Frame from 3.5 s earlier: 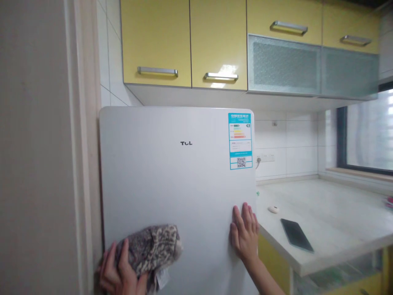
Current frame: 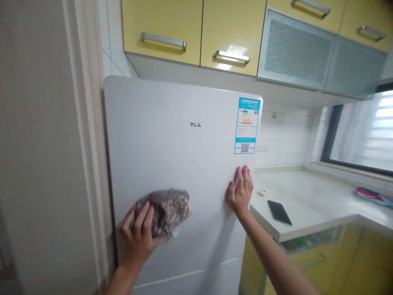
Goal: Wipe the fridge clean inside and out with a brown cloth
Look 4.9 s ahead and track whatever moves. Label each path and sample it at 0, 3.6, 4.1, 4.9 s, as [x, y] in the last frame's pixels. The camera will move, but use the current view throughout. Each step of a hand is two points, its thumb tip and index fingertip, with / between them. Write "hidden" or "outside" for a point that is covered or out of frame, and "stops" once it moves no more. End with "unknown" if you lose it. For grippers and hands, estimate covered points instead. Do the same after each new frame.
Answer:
white upper fridge door: [183, 180] hidden [289, 224] [380, 171]

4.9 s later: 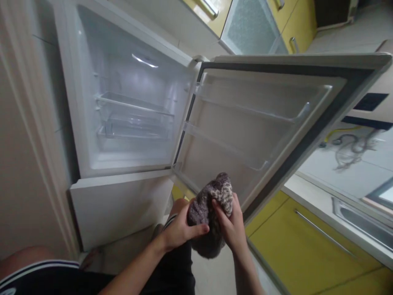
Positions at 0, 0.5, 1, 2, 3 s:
brown patterned cloth: [210, 215] [187, 188] [155, 190] [174, 220] [209, 190]
white upper fridge door: [255, 131] [255, 131] [255, 131] [255, 131] [240, 139]
left hand: [203, 221]/[205, 201] [172, 196]/[180, 186] unknown
right hand: [216, 199]/[216, 198] [193, 173]/[191, 172] [181, 167]/[178, 182] [194, 229]/[191, 212] [272, 166]/[269, 170]

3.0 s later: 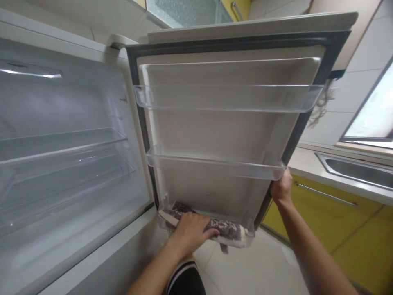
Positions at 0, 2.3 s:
brown patterned cloth: [212, 227] [248, 211]
white upper fridge door: [221, 135] [210, 137]
left hand: [218, 231]/[207, 228] [241, 220]/[244, 220]
right hand: [277, 167]/[270, 167] [275, 160]/[265, 159]

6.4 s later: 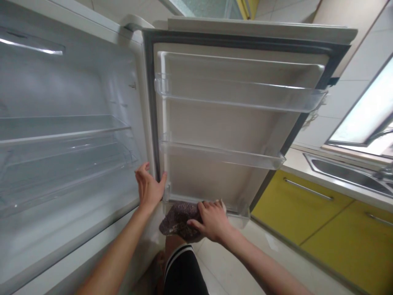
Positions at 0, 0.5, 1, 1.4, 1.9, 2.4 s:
brown patterned cloth: [183, 221] [178, 221] [191, 217] [183, 214] [171, 207] [212, 221]
white upper fridge door: [227, 127] [231, 129] [233, 132] [232, 137] [231, 137] [234, 134]
left hand: [165, 172]/[148, 162] [170, 160]/[154, 144] stops
right hand: [190, 219]/[198, 210] [179, 215]/[188, 219] [194, 200]/[190, 200] [181, 212]/[178, 198] [168, 204]/[165, 198] [204, 218]/[197, 213]

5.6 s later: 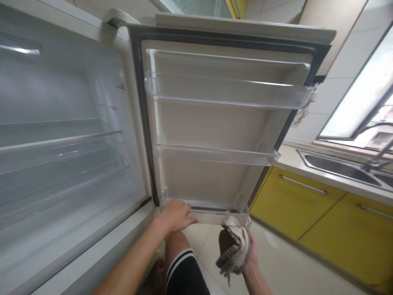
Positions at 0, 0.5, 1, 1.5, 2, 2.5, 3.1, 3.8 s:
brown patterned cloth: [233, 247] [208, 251] [243, 219] [298, 169] [280, 199] [350, 75] [202, 32] [155, 37]
white upper fridge door: [218, 127] [216, 128] [212, 133] [211, 134] [211, 139] [223, 150] [232, 147] [234, 148]
left hand: [199, 218]/[188, 215] [210, 221]/[203, 221] [232, 236]/[223, 233] [230, 238]/[221, 234] [231, 235]/[223, 232] [232, 237]/[224, 230] [229, 223]/[229, 221] [223, 222]/[220, 219]
right hand: [241, 228]/[233, 227] [222, 226]/[214, 226] unknown

